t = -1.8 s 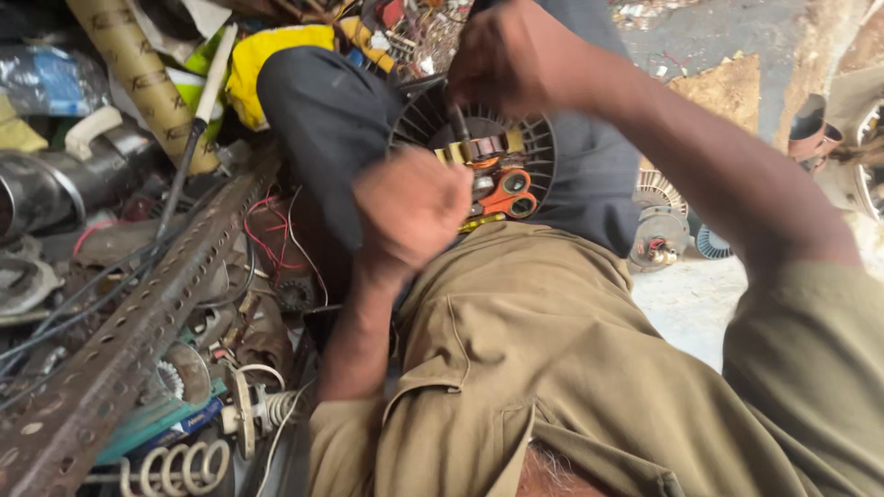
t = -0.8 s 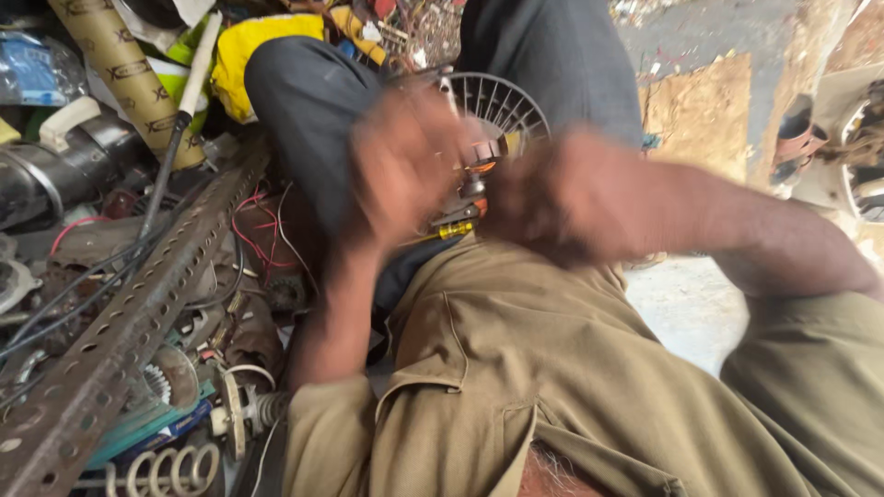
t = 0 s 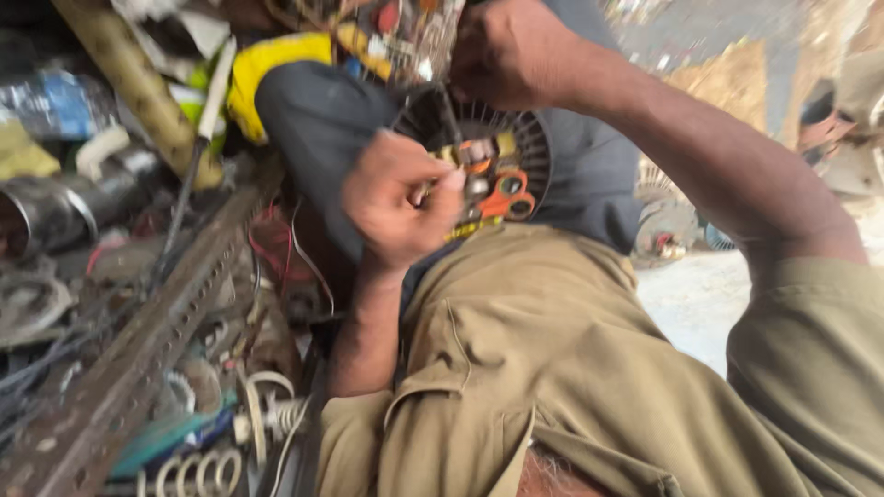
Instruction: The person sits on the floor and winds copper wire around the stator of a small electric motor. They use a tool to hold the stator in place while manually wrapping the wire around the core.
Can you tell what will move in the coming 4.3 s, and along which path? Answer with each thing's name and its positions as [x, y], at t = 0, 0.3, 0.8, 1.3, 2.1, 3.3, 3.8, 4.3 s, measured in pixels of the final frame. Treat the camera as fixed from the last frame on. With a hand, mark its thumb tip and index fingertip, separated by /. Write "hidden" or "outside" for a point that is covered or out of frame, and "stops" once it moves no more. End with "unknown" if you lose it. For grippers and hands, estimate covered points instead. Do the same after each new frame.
motor stator with shaft and yellow insulation: [471, 153] [455, 161] [442, 172] [464, 170] [454, 164] [458, 162] [461, 159] [434, 169]
left hand: [446, 174]/[437, 178] [486, 112]/[470, 100] [494, 141]/[476, 121] [492, 112]/[460, 113] [468, 111]/[462, 109] [454, 126]/[442, 123] [484, 114]/[475, 106] [475, 106]/[456, 88]
right hand: [461, 104]/[464, 97] [542, 200]/[532, 193] [520, 136]/[501, 143] [494, 68]/[489, 56] [511, 236]/[504, 229] [528, 233]/[512, 221] [550, 206]/[532, 185] [534, 147]/[501, 137]

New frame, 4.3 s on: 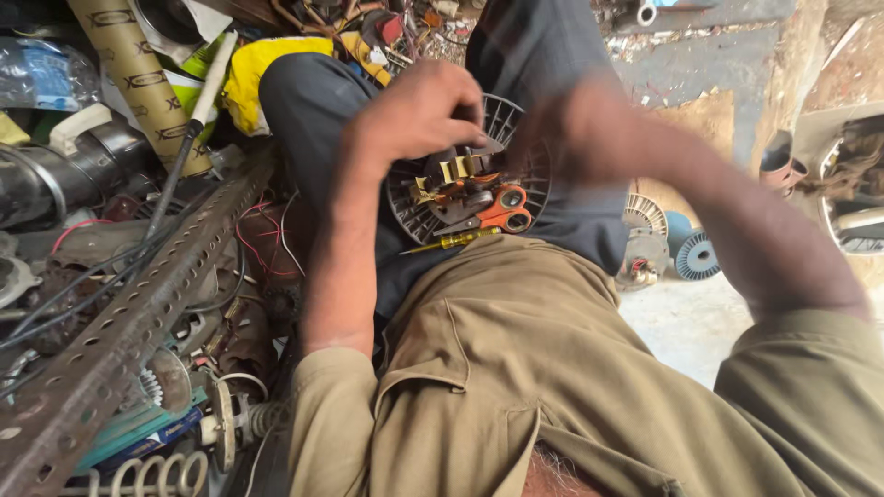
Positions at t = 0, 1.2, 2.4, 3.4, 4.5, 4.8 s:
motor stator with shaft and yellow insulation: [460, 171] [469, 163] [475, 158] [481, 172] [494, 162] [494, 155]
left hand: [506, 116]/[490, 98] [497, 118]/[488, 108] [504, 121]/[500, 112] [522, 114]/[496, 109] [476, 134]/[462, 137] [496, 132]/[497, 124]
right hand: [550, 162]/[521, 149] [535, 221]/[517, 214] [549, 208]/[533, 195] [536, 92]/[530, 86] [507, 90]/[506, 79] [552, 237]/[519, 218]

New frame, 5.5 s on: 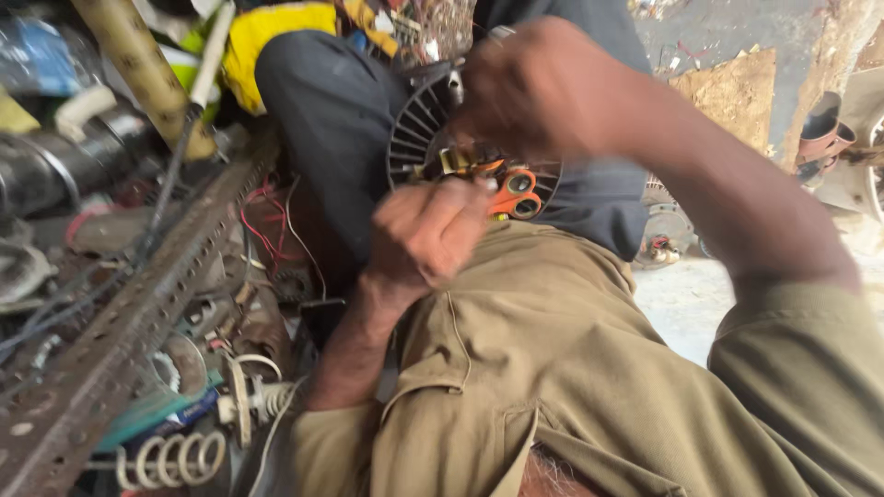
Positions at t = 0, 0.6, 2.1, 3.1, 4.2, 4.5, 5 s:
motor stator with shaft and yellow insulation: [468, 160] [474, 148] [452, 144] [476, 143] [477, 142] [464, 150] [455, 143]
thin copper wire: hidden outside hidden hidden hidden [514, 165] [509, 69]
left hand: [456, 184]/[446, 193] [465, 200]/[456, 195] [492, 76]/[479, 66] [461, 109]/[439, 116] [428, 134]/[419, 135] [488, 104]/[481, 96] [503, 85]/[489, 70]
right hand: [488, 141]/[479, 134] [475, 123]/[470, 113] [550, 166]/[538, 153] [491, 56]/[485, 46] [484, 86]/[476, 73] [550, 212]/[541, 198] [554, 167]/[533, 145]

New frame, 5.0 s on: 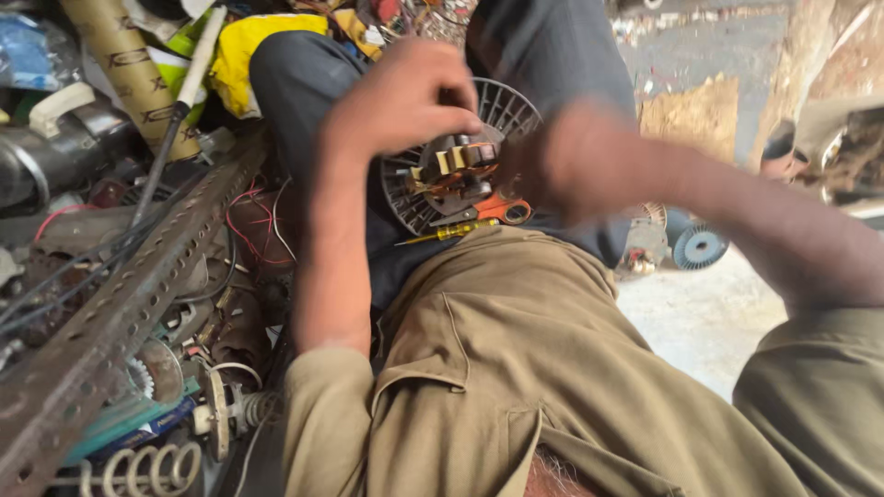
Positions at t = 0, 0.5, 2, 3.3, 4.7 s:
motor stator with shaft and yellow insulation: [460, 162] [479, 159] [465, 163] stops
thin copper wire: [508, 98] [505, 7] hidden [496, 128] hidden
left hand: [507, 110]/[495, 96] [462, 172]/[451, 157] [457, 156]/[464, 124] [436, 199]/[420, 151] [495, 118]/[487, 109]
right hand: [548, 189]/[529, 168] [493, 90]/[492, 80] [517, 125]/[485, 124] [533, 129]/[506, 117] [536, 241]/[521, 213]

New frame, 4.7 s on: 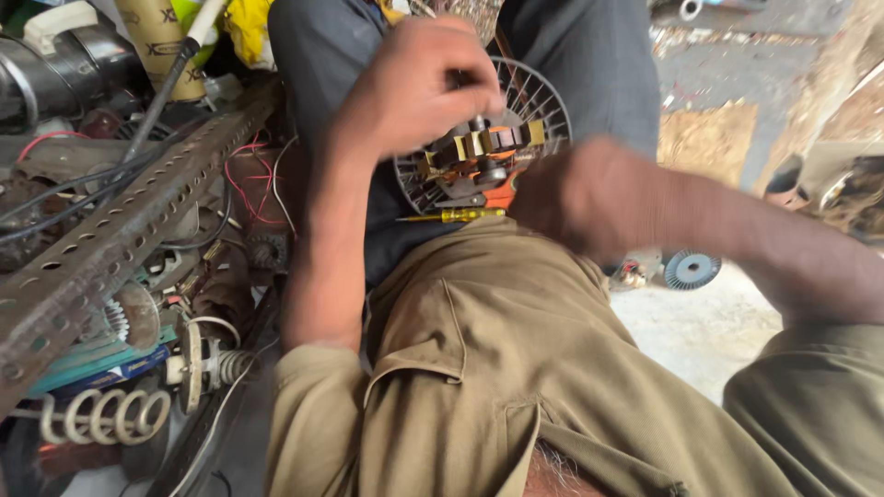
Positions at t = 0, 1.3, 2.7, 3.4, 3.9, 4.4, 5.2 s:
motor stator with shaft and yellow insulation: [486, 144] [478, 149] [483, 140] [459, 153] [471, 138] [491, 142] [479, 139]
left hand: [520, 98]/[512, 86] [502, 198]/[494, 187] [503, 85]/[467, 82] [506, 88]/[489, 72] [518, 76]/[480, 69] [465, 115]/[441, 120] [514, 86]/[506, 77]
right hand: [549, 235]/[535, 203] [536, 197]/[495, 171] [524, 55]/[525, 44] [550, 140]/[527, 135] [531, 41]/[528, 40] [508, 62]/[504, 47] [559, 205]/[535, 188]

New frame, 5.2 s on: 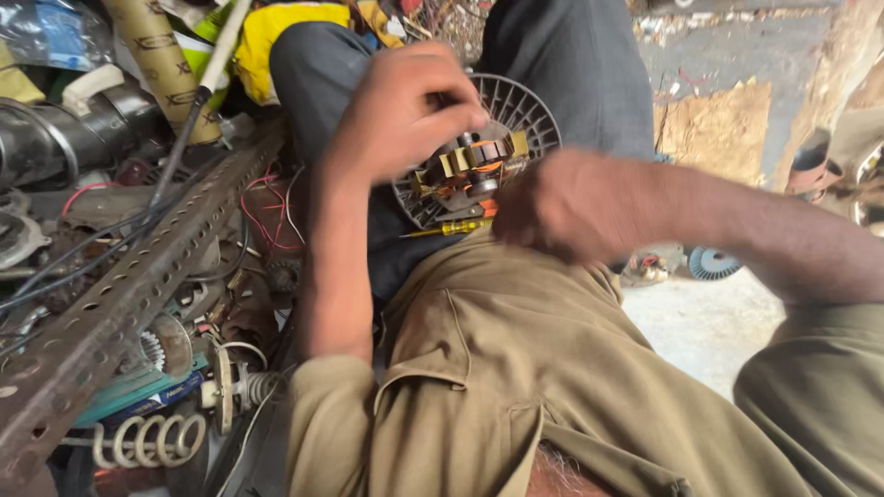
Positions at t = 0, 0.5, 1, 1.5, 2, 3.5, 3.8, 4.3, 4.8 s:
motor stator with shaft and yellow insulation: [475, 157] [460, 162] [470, 163] [480, 162] [496, 155] [475, 156] [465, 158] [462, 159] [477, 154]
left hand: [505, 107]/[498, 98] [516, 104]/[499, 86] [521, 111]/[499, 99] [474, 116]/[459, 115] [472, 140]/[457, 144] [467, 171]/[463, 156] [530, 97]/[515, 81] [505, 97]/[474, 91] [478, 128]/[457, 128]
right hand: [557, 218]/[532, 202] [569, 171]/[558, 154] [538, 100]/[525, 99] [498, 84]/[492, 77] [496, 109]/[499, 95] [514, 165]/[496, 146] [542, 109]/[522, 91] [515, 93]/[521, 78] [487, 74]/[483, 60]

